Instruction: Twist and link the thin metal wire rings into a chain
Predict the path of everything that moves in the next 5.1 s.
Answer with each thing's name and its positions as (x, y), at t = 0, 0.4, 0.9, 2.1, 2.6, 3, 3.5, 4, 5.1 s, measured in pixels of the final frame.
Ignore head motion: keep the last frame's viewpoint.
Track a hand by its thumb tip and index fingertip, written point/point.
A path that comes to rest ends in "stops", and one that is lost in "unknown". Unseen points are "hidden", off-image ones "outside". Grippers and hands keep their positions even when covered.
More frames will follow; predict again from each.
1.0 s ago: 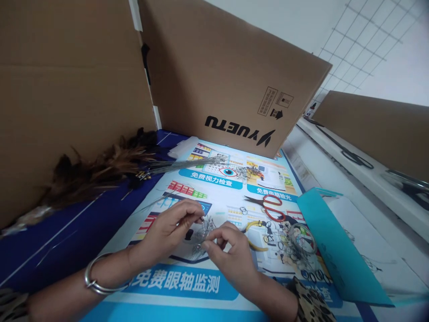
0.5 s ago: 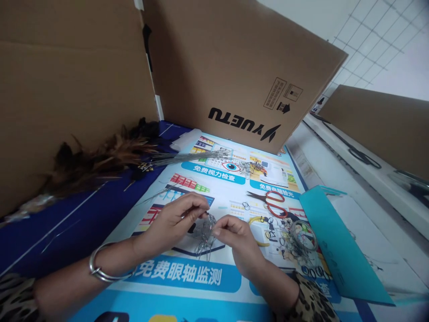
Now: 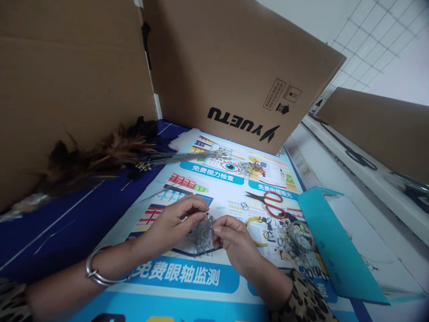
left hand: (203, 213)/(206, 214) (202, 218)/(204, 219) (201, 218)/(203, 218) (203, 222)/(204, 220) (204, 222)/(203, 220) (204, 221)/(203, 218) (204, 215)/(203, 211) (203, 213)/(203, 210) (204, 211)/(203, 209)
right hand: (216, 228)/(215, 230) (214, 230)/(214, 232) (212, 234)/(213, 236) (208, 242)/(209, 243) (209, 242)/(210, 242) (211, 238)/(211, 239) (211, 240)/(209, 235) (200, 248)/(202, 230) (206, 246)/(204, 238)

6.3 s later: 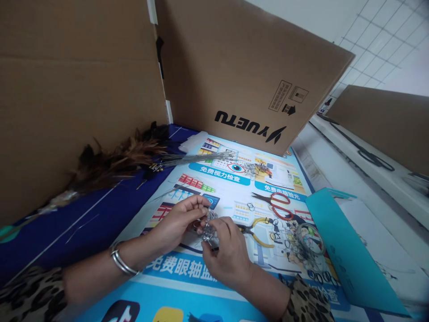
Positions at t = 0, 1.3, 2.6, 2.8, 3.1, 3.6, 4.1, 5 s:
left hand: (210, 208)/(210, 206) (209, 209)/(210, 206) (209, 209)/(208, 207) (208, 208)/(209, 206) (207, 209)/(208, 206) (203, 211)/(204, 208) (200, 214)/(201, 212) (199, 227)/(200, 217)
right hand: (209, 243)/(208, 223) (210, 240)/(207, 235) (219, 236)/(213, 238) stops

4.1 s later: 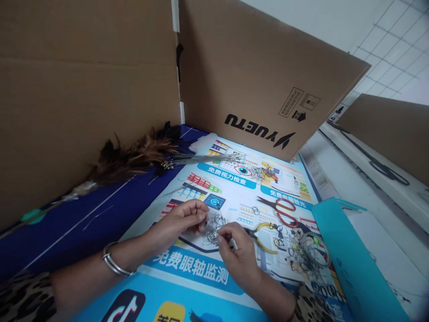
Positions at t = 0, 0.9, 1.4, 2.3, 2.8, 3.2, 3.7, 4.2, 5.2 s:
left hand: (207, 213)/(208, 212) (205, 226)/(206, 217) (208, 228)/(208, 226) (209, 229)/(206, 231) (210, 228)/(206, 232) (208, 233)/(207, 230) (207, 228)/(206, 229) (207, 226)/(205, 227) (210, 227)/(209, 227)
right hand: (223, 238)/(219, 237) (224, 236)/(220, 236) (224, 236)/(220, 235) (227, 234)/(218, 232) (232, 234)/(219, 228) (234, 232)/(222, 225) stops

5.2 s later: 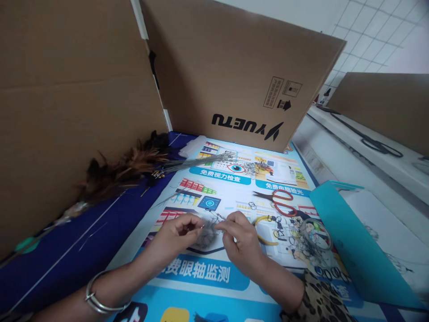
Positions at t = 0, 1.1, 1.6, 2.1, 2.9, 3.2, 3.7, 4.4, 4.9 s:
left hand: (204, 228)/(204, 228) (206, 233)/(206, 232) (210, 242)/(212, 241) (206, 231)/(210, 228) (209, 236)/(207, 235) (210, 236)/(207, 240) (212, 237)/(208, 248) (210, 236)/(212, 246) (204, 240)/(211, 235)
right hand: (228, 231)/(215, 226) (221, 231)/(216, 228) (221, 233)/(215, 227) (222, 228)/(218, 228) (221, 231)/(215, 229) stops

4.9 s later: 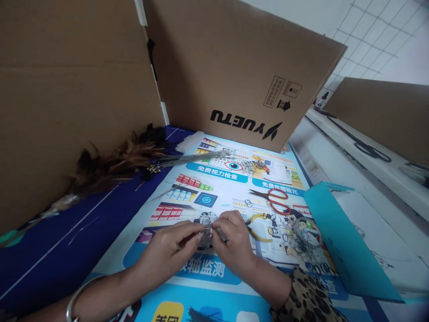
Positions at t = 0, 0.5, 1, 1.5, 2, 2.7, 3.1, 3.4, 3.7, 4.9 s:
left hand: (201, 236)/(208, 231) (206, 234)/(203, 241) (204, 228)/(198, 242) (201, 220)/(197, 235) (197, 217)/(194, 229) (196, 215)/(195, 228) (195, 215)/(195, 227) (194, 212)/(194, 225) stops
right hand: (216, 228)/(211, 228) (216, 229)/(211, 228) (215, 229)/(211, 229) (213, 230)/(210, 232) (212, 232)/(209, 234) (213, 231)/(208, 230) (211, 232)/(209, 229) (209, 235)/(208, 231) (209, 237)/(207, 233) (211, 236)/(208, 236)

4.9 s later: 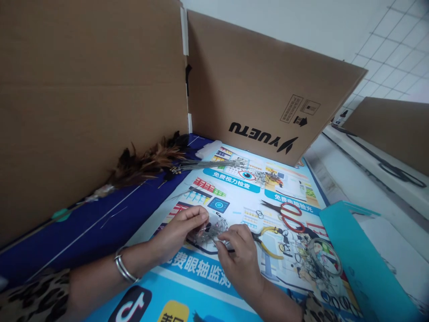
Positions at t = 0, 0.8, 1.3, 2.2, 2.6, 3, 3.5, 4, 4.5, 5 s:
right hand: (223, 241)/(219, 240) (230, 235)/(227, 230) (228, 236)/(226, 232) (228, 235)/(224, 235) stops

